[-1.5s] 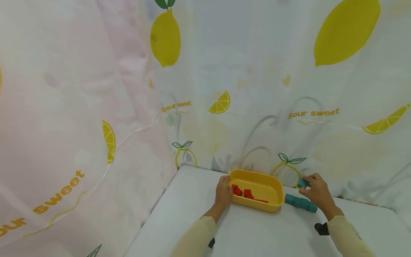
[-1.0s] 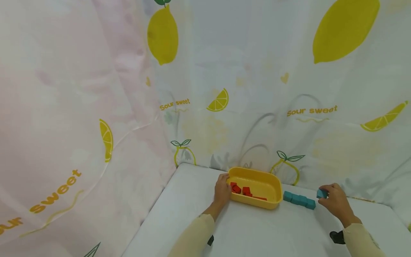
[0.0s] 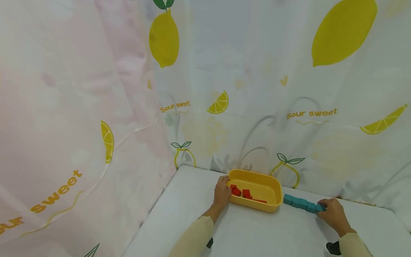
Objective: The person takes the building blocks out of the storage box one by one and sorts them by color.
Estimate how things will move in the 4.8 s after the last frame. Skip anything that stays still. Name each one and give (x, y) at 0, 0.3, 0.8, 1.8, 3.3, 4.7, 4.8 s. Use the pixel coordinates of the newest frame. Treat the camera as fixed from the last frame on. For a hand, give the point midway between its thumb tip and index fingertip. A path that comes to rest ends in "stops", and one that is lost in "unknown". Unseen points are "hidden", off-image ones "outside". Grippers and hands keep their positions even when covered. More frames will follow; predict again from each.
long red rectangular block: (260, 201) (260, 201) (260, 201) (260, 201) (259, 200) (280, 187) (283, 189)
right hand: (317, 210) (316, 211) (316, 211) (278, 192) (259, 202) (279, 191) (283, 193)

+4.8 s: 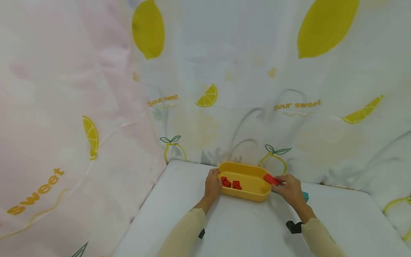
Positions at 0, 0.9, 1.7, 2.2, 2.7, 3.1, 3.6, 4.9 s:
long red rectangular block: (271, 180) (278, 195) (275, 200) stops
right hand: (271, 183) (275, 199) (272, 205) (272, 200) (257, 183) (242, 183) (239, 190) (235, 188)

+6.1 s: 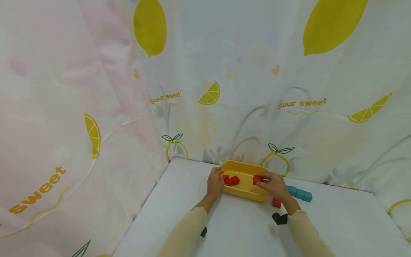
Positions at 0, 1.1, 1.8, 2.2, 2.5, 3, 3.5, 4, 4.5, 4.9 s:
red cube block: (257, 180) (287, 195) (287, 202) stops
right hand: (254, 180) (284, 196) (284, 203) (282, 203) (281, 202) (273, 186) (254, 180) (237, 179) (233, 178) (231, 179)

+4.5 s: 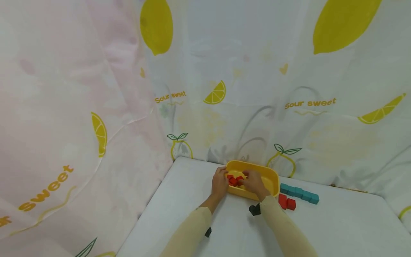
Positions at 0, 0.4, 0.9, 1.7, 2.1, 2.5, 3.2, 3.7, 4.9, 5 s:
red cube block: (240, 180) (240, 179) (241, 176) (254, 171) (271, 174) (290, 182) (301, 195) (301, 202) stops
right hand: (238, 178) (236, 179) (237, 177) (250, 173) (268, 174) (285, 182) (297, 197) (297, 203) stops

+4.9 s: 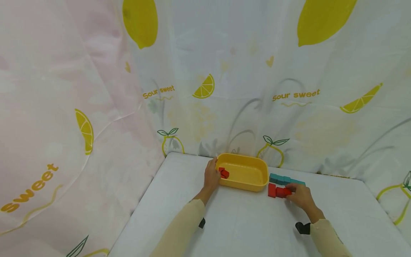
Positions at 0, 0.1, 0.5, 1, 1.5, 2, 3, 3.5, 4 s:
right hand: (284, 193) (283, 193) (277, 184) (260, 174) (240, 175) (227, 173) (223, 174) stops

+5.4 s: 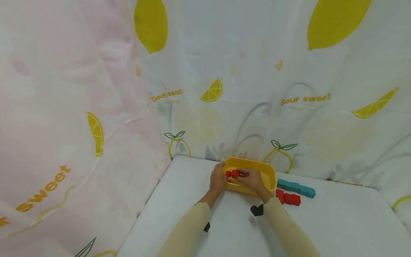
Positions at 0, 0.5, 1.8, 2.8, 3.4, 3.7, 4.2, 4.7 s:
red cube block: (235, 173) (244, 173) (297, 187) (306, 200) (305, 202) stops
right hand: (234, 175) (241, 174) (295, 189) (305, 202) (303, 203) (300, 198) (276, 181) (239, 179)

